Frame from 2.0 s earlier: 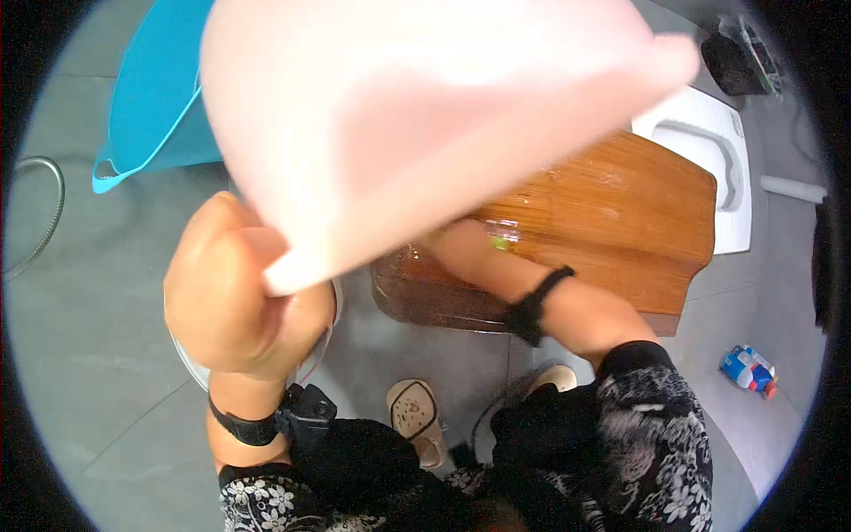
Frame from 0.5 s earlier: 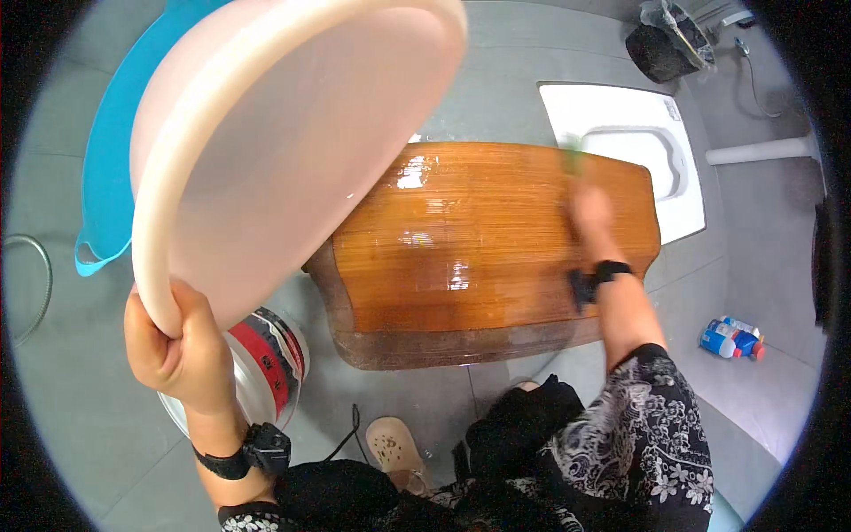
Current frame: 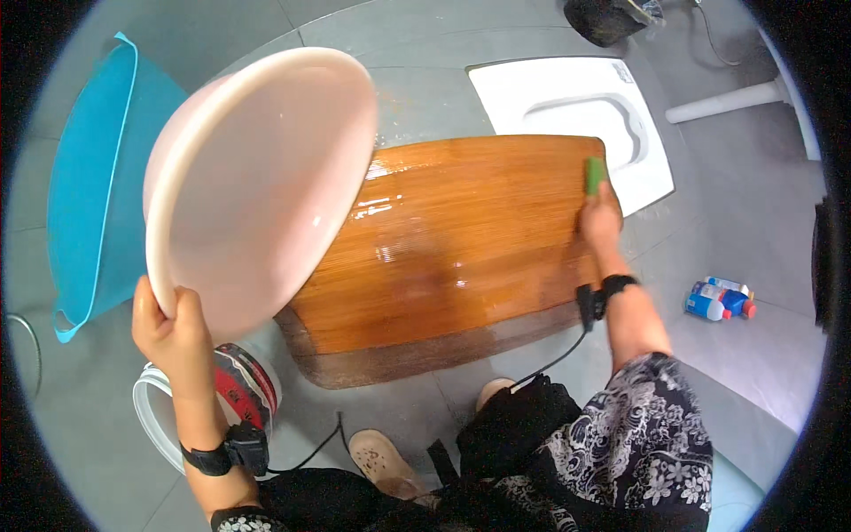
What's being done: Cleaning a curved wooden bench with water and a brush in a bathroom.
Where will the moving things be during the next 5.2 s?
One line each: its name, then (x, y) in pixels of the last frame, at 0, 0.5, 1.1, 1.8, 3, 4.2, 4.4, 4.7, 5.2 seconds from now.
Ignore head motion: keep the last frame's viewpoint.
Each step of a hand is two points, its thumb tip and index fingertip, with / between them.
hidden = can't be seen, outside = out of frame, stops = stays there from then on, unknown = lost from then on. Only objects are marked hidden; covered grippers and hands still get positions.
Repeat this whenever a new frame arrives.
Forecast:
pink plastic basin: (259, 193) (247, 209) (204, 323) hidden (110, 173) stops
green scrub brush: (594, 184) (487, 227) (477, 252) hidden (502, 419) (583, 422) (621, 457) (637, 485) (640, 482)
curved wooden bench panel (bamboo mat): (445, 253) (445, 253) (445, 253) (445, 253) (415, 301) (483, 344) (514, 363) (523, 396) (537, 379)
left hand: (178, 291)/(175, 297) (169, 313)/(162, 299) (137, 442)/(119, 428) unknown
right hand: (567, 198)/(578, 181) (516, 249)/(524, 222) (490, 286)/(492, 265) unknown

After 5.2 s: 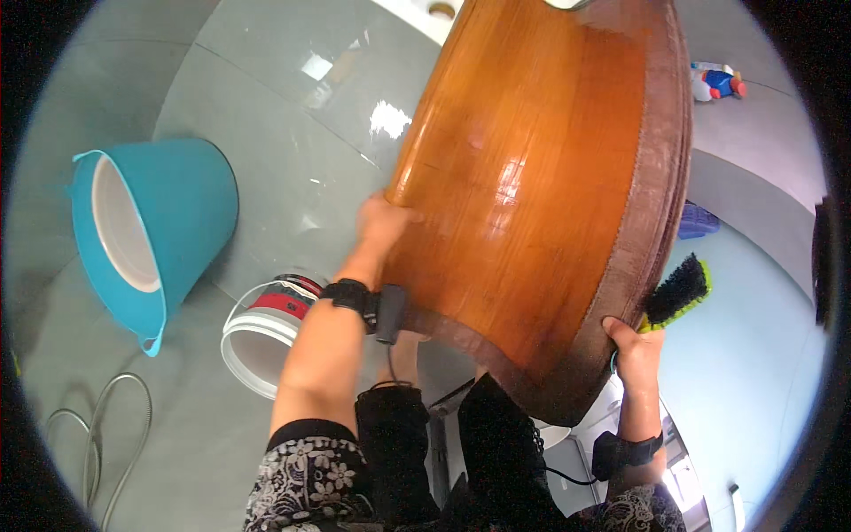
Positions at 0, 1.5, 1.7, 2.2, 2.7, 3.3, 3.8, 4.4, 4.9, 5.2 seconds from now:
pink plastic basin: (125, 223) (125, 223) (125, 223) (125, 223) (157, 227) (169, 219) (153, 238) (162, 244) (202, 318) (390, 286)
green scrub brush: (672, 298) (584, 289) (581, 285) (581, 285) (556, 294) (589, 298) (595, 308) (591, 311) (550, 268) (551, 227)
curved wooden bench panel (bamboo mat): (545, 199) (455, 174) (453, 164) (466, 133) stops
left hand: (415, 218)/(398, 203) (388, 331)/(381, 314) (380, 348)/(372, 331) (224, 340)/(225, 330) (177, 277)/(204, 276) (184, 261)/(193, 259) (166, 274)/(161, 284) (178, 304)/(184, 299) (243, 409)/(241, 389) (367, 377)/(365, 359)
right hand: (612, 322)/(624, 291) (545, 302)/(550, 298) (546, 301)/(551, 296) (560, 299)/(556, 298) (544, 316)/(540, 311) (574, 323)/(572, 317) (579, 330)/(577, 326) (579, 340)/(585, 331) (564, 289)/(565, 278) (563, 243)/(564, 226)

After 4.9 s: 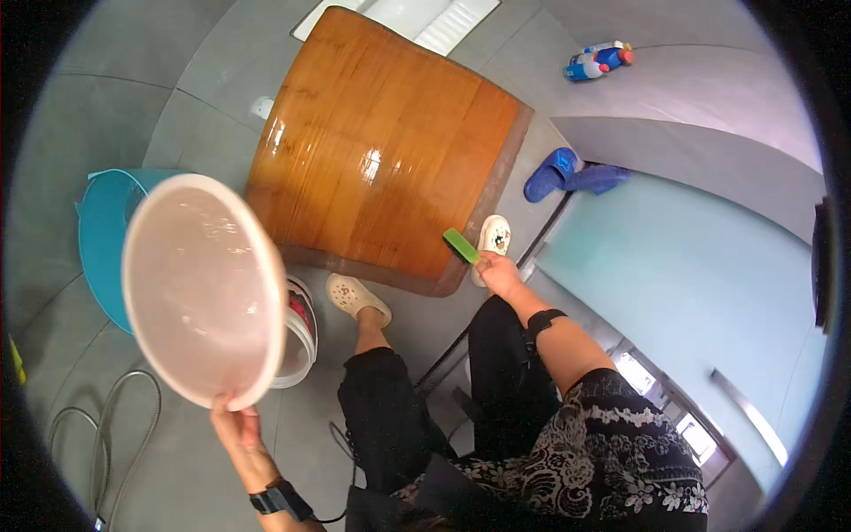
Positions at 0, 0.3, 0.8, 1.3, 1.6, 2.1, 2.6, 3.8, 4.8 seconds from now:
pink plastic basin: (203, 291) (345, 259) (351, 196) (347, 157) (358, 139) (363, 132) (373, 111) (306, 264) (384, 203)
green scrub brush: (465, 249) (462, 219) (403, 121) (391, 163) (392, 138) (419, 83) (441, 88) (340, 243) (413, 244)
left hand: (230, 393)/(225, 378) (332, 353)/(327, 342) (321, 287)/(307, 280) (293, 226)/(290, 223) (303, 188)/(302, 189) (309, 185)/(307, 183) (328, 147)/(313, 132) (289, 376)/(271, 369) (357, 301)/(354, 303)
right hand: (479, 262)/(480, 256) (473, 229)/(473, 217) (412, 178)/(405, 172) (399, 154)/(385, 145) (410, 128)/(396, 120) (427, 99)/(435, 116) (456, 111)/(443, 93) (350, 236)/(352, 230) (433, 241)/(414, 245)

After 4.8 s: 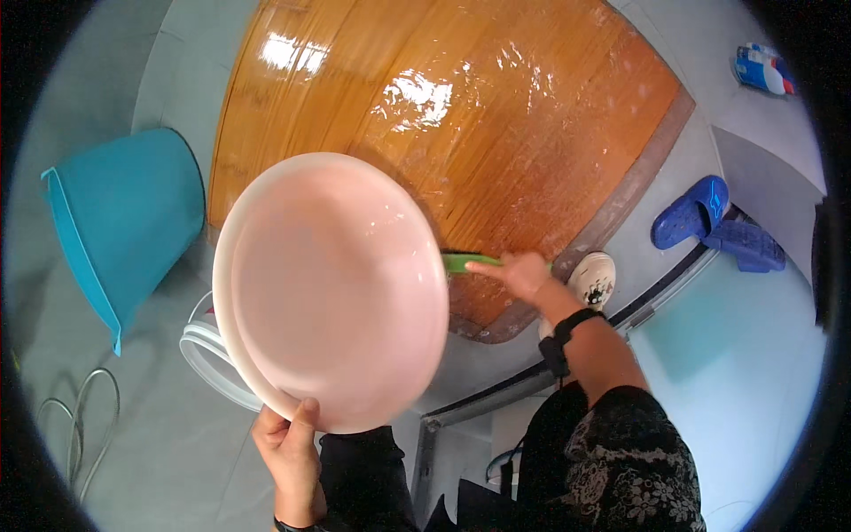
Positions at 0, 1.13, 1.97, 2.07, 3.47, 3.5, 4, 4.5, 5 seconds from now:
pink plastic basin: (330, 293) (404, 228) (419, 224) (412, 221) (275, 248) (278, 244) (244, 207) (248, 200) (255, 190)
green scrub brush: (469, 263) (666, 111) (607, 206) (650, 145) (467, 223) (443, 250) (414, 144) (588, 16) (561, 104)
left hand: (309, 402)/(308, 400) (353, 354)/(356, 351) (381, 337)/(382, 342) (369, 341)/(371, 340) (267, 357)/(266, 350) (267, 354)/(268, 349) (232, 338)/(240, 337) (219, 315)/(228, 309) (221, 309)/(229, 301)
right hand: (503, 264)/(470, 267) (638, 183)/(638, 158) (629, 189)/(620, 180) (633, 193)/(633, 173) (500, 238)/(504, 238) (475, 253)/(479, 247) (453, 156)/(455, 143) (566, 48)/(572, 43) (586, 125)/(597, 105)

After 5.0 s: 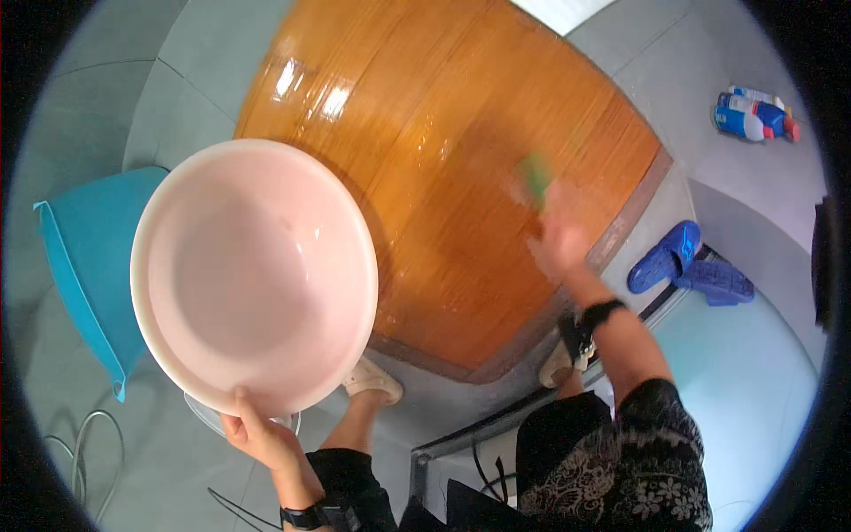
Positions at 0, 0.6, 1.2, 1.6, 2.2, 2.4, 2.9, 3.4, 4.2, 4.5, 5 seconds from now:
pink plastic basin: (254, 277) (233, 273) (257, 300) (278, 316) (215, 338) (216, 343) (241, 333) (248, 337) (56, 341) (79, 309) (72, 278)
green scrub brush: (536, 181) (515, 69) (620, 223) (608, 257) (461, 146) (506, 185) (524, 218) (601, 329) (580, 345) (589, 349) (585, 359)
curved wooden bench panel (bamboo mat): (452, 173) (452, 173) (452, 173) (452, 173) (405, 177) (411, 169) (414, 170) (510, 228) (472, 256) (475, 262) (508, 256)
left hand: (236, 391)/(240, 381) (206, 391)/(210, 372) (238, 403)/(243, 389) (256, 421)/(258, 399) (227, 448)/(230, 418) (234, 444)/(234, 417) (241, 446)/(242, 414) (253, 440)/(248, 414) (83, 402)/(85, 395) (82, 351)/(89, 335) (387, 204)/(355, 177)
right hand: (558, 199)/(570, 182) (499, 115)/(507, 101) (592, 239)/(611, 254) (573, 268)/(580, 274) (427, 183)/(445, 198) (488, 211)/(506, 224) (475, 224)/(482, 221) (560, 331)/(570, 319) (541, 343)/(548, 340) (547, 345)/(554, 345) (543, 358)/(550, 353)

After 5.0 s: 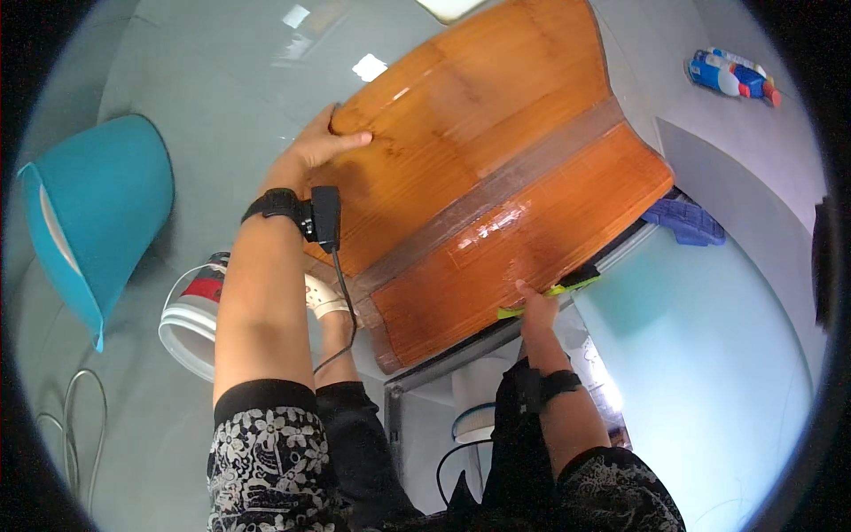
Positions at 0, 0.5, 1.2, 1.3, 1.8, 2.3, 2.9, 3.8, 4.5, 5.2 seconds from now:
pink plastic basin: (59, 229) (59, 229) (59, 229) (59, 229) (59, 229) (59, 229) (59, 229) (59, 229) (104, 221) (104, 222)
green scrub brush: (564, 286) (571, 297) (571, 302) (570, 304) (572, 276) (602, 263) (609, 264) (557, 238) (527, 240) (548, 244)
curved wooden bench panel (bamboo mat): (485, 180) (521, 215) (527, 222) (495, 195) (425, 128) (423, 146) (407, 165) (328, 144) stops
left hand: (365, 128)/(336, 108) (462, 280)/(440, 245) (431, 251)/(416, 228) (353, 216)/(338, 188) (267, 190)/(260, 152) (315, 246)/(301, 225) (236, 174)/(247, 176) (113, 292)/(120, 289) (103, 264)/(109, 260) (124, 235)/(123, 237)
right hand: (521, 282)/(530, 278) (529, 291)/(539, 287) (529, 297)/(540, 293) (531, 299)/(540, 294) (526, 271)/(538, 264) (564, 264)/(571, 266) (571, 261)/(577, 260) (545, 260)/(545, 255) (514, 278)/(511, 262) (541, 279)/(540, 267)

